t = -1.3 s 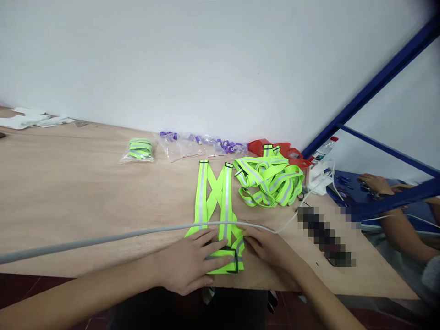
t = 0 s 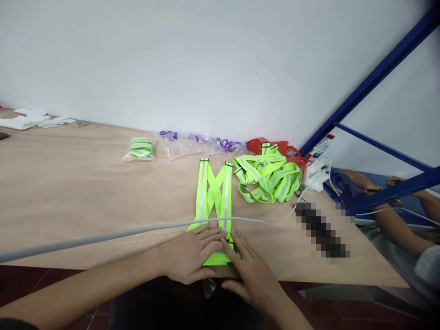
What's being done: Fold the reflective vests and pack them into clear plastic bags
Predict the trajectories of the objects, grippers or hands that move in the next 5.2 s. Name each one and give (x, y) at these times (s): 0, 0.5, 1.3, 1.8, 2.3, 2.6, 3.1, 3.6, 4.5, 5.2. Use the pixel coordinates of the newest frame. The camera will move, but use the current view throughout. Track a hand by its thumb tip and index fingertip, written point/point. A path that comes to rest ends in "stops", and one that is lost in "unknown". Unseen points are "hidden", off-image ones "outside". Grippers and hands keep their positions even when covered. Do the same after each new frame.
neon yellow reflective strap vest: (214, 216) (214, 217) (216, 217) (216, 225) (216, 227) (217, 222) (218, 216) (217, 214) (215, 218) (213, 226)
left hand: (217, 278)/(226, 248) (216, 272)/(220, 255) (199, 274)/(218, 255) (194, 269)/(214, 263) (200, 277)/(212, 262) (206, 265)/(213, 254) (208, 225)/(211, 224) (206, 225)/(208, 220) (201, 254)/(207, 239) (194, 276)/(208, 251)
right hand: (222, 284)/(220, 240) (231, 261)/(217, 246) (232, 271)/(222, 251) (232, 275)/(222, 263) (236, 274)/(222, 263) (237, 263)/(224, 250) (233, 233)/(226, 228) (231, 231)/(226, 230) (228, 265)/(224, 241) (230, 272)/(221, 255)

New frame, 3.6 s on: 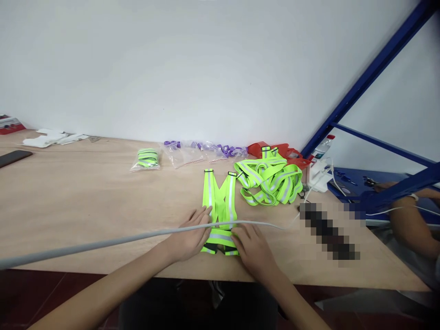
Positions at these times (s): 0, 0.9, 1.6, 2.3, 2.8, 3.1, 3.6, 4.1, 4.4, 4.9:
neon yellow reflective strap vest: (220, 218) (219, 222) (217, 230) (217, 236) (218, 227) (220, 224) stops
left hand: (210, 229)/(212, 224) (207, 257)/(212, 243) (201, 279)/(213, 254) (201, 274)/(211, 261) (208, 240)/(213, 241) (208, 228)/(212, 230) (207, 227)/(209, 216) (212, 232)/(211, 214) (213, 235)/(210, 219) (211, 234)/(213, 222)
right hand: (235, 234)/(230, 233) (234, 269)/(228, 244) (235, 275)/(225, 258) (239, 277)/(228, 266) (236, 247)/(231, 250) (234, 235)/(231, 234) (233, 230)/(237, 231) (225, 261)/(232, 224) (235, 250)/(236, 225) (247, 239)/(237, 230)

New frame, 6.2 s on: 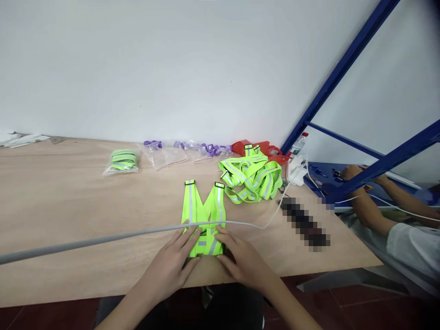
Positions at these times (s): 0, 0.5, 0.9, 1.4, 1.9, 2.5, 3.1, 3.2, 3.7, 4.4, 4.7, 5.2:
neon yellow reflective strap vest: (203, 224) (205, 230) (205, 223) (207, 219) (208, 219) (208, 219) (207, 218) (207, 218) (207, 216) (206, 217) (205, 211) (209, 207)
left hand: (198, 256)/(203, 231) (190, 261)/(199, 239) (194, 244)/(202, 228) (197, 214)/(197, 223) (198, 211)/(197, 213) (200, 214)/(202, 203) (201, 214)/(200, 206) (202, 215)/(200, 210) (200, 216)/(195, 221) (198, 237)/(198, 217) (198, 226)/(199, 213) (200, 208)/(198, 213)
right hand: (220, 256)/(212, 238) (218, 263)/(212, 244) (218, 244)/(215, 237) (219, 217)/(220, 227) (218, 214)/(219, 218) (216, 213)/(210, 203) (216, 213)/(212, 210) (218, 216)/(213, 212) (216, 223)/(214, 207) (214, 239)/(209, 215) (212, 227)/(209, 212) (209, 215)/(213, 215)

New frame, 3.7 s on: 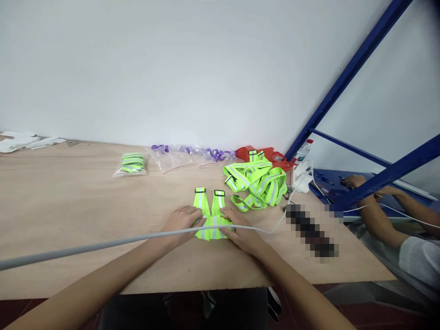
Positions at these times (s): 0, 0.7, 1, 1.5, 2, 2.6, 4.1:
neon yellow reflective strap vest: (211, 220) (211, 221) (210, 215) (213, 210) stops
left hand: (205, 219)/(200, 224) (202, 240)/(202, 220) (202, 229)/(204, 216) (205, 211)/(203, 217) (206, 194)/(206, 198) (206, 193)/(204, 191) (199, 213)/(207, 211)
right hand: (220, 227)/(218, 211) (218, 243)/(213, 219) (216, 231)/(213, 216) (213, 219)/(217, 219) (216, 198)/(217, 203) (216, 196)/(218, 191) (209, 222)/(212, 197)

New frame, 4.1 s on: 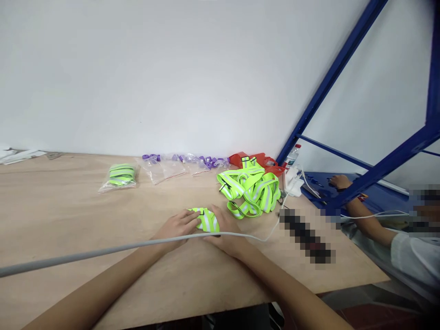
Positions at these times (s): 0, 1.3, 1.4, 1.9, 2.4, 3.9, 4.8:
neon yellow reflective strap vest: (206, 220) (207, 235) (208, 234) (200, 242) (189, 242) (172, 306) (181, 275)
clear plastic zip bag: (162, 171) (166, 168) (162, 165) (176, 193) (176, 204) (183, 242) (172, 226)
left hand: (194, 226)/(202, 223) (158, 173)/(156, 167) (153, 167)/(150, 162) (170, 202)/(170, 206) (178, 215)/(178, 218) (178, 285)/(205, 236) (177, 251)/(192, 212)
right hand: (204, 235)/(206, 207) (211, 244)/(205, 225) (210, 247)/(205, 226) (208, 251)/(195, 234) (199, 250)/(185, 232) (185, 306)/(174, 283) (192, 274)/(178, 258)

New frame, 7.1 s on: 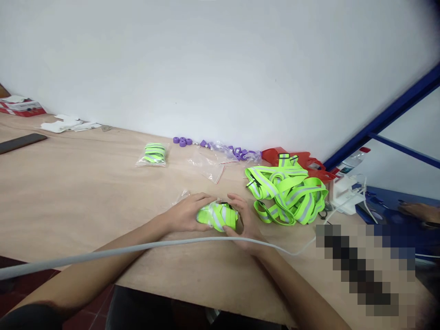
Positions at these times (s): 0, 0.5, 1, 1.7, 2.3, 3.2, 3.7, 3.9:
neon yellow reflective strap vest: (218, 216) (219, 220) (220, 220) (214, 214) (209, 214) (212, 217) (208, 212) (208, 211)
right hand: (222, 227)/(226, 204) (229, 207)/(226, 204) (235, 204)/(229, 203) (218, 226)/(219, 203) (214, 230)/(216, 205) (213, 223)/(219, 211) (218, 227)/(216, 211) (220, 224)/(215, 210)

